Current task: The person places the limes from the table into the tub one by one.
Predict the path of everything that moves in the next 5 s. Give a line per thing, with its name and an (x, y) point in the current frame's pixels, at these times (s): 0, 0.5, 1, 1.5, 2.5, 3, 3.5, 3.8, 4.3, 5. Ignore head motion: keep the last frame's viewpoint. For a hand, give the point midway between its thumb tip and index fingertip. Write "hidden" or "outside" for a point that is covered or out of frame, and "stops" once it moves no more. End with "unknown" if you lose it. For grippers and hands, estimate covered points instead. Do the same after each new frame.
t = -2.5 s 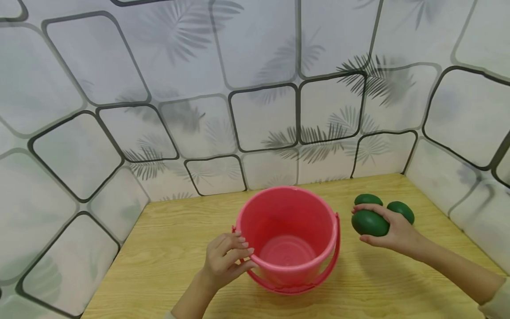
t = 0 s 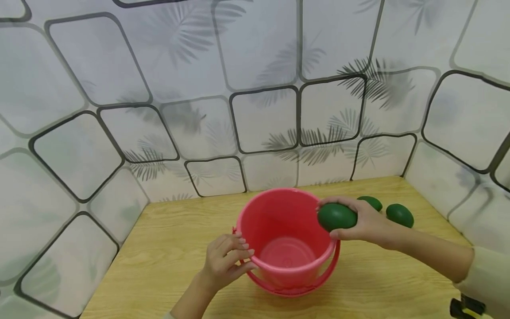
green lime: (337, 217) (324, 218) (311, 216) (294, 214) (281, 260) stops
right hand: (324, 217) (312, 219) (299, 220) (282, 216) (278, 207) (283, 205) (292, 204) (296, 202) (308, 198) (324, 196)

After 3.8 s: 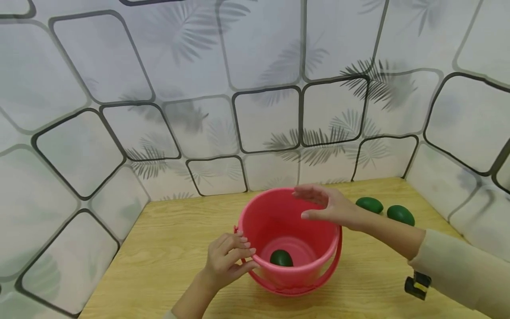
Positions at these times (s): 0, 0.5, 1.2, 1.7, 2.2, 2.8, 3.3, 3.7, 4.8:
right hand: (298, 202) (310, 198) (326, 196) (334, 199) (341, 196) (352, 192) (363, 187) (367, 185) (383, 183)

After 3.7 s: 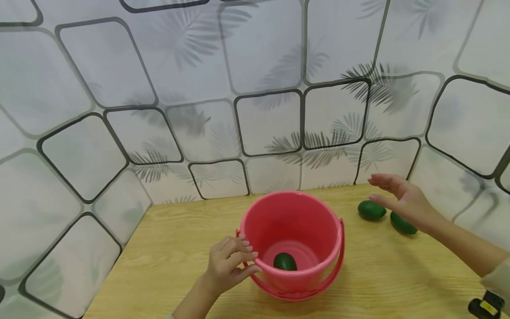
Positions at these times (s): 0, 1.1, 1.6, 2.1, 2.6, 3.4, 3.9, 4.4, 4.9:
right hand: (369, 188) (386, 185) (390, 188) (394, 191) (396, 195) (398, 200) (396, 203) (397, 209) (396, 212)

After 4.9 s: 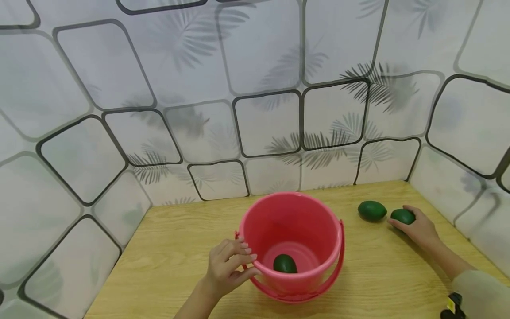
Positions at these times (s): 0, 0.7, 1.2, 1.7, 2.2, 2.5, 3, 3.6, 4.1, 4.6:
green lime: (403, 218) (402, 221) (400, 225) (398, 228) (396, 230) (393, 233) (387, 237) (379, 242) (376, 246) (374, 248)
right hand: (397, 212) (394, 217) (392, 221) (391, 223) (387, 227) (384, 229) (378, 233) (370, 239) (366, 243) (363, 245)

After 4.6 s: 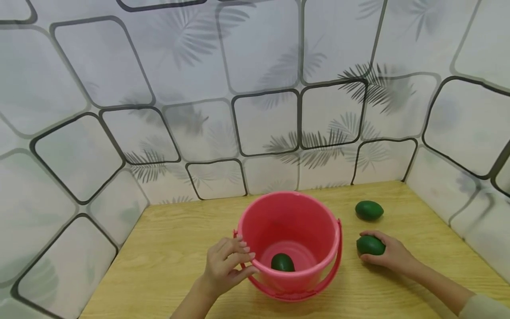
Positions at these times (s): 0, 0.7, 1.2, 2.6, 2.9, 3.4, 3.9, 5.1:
green lime: (371, 246) (370, 247) (369, 246) (373, 245) (372, 245) (372, 243) (371, 236) (348, 218)
right hand: (360, 244) (359, 245) (358, 244) (359, 245) (358, 244) (358, 244) (357, 237) (336, 219)

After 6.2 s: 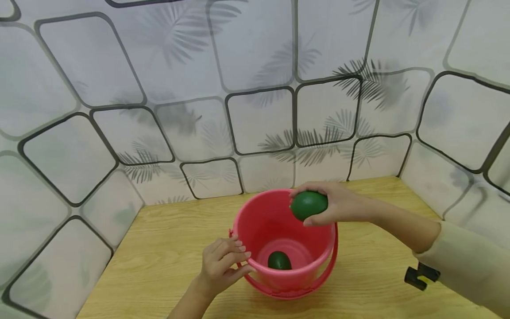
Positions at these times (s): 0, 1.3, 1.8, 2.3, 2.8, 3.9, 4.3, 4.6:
green lime: (309, 206) (288, 204) (296, 247) stops
right hand: (297, 210) (278, 208) (279, 203) (283, 200) (286, 197) (296, 191) (300, 188) (306, 186)

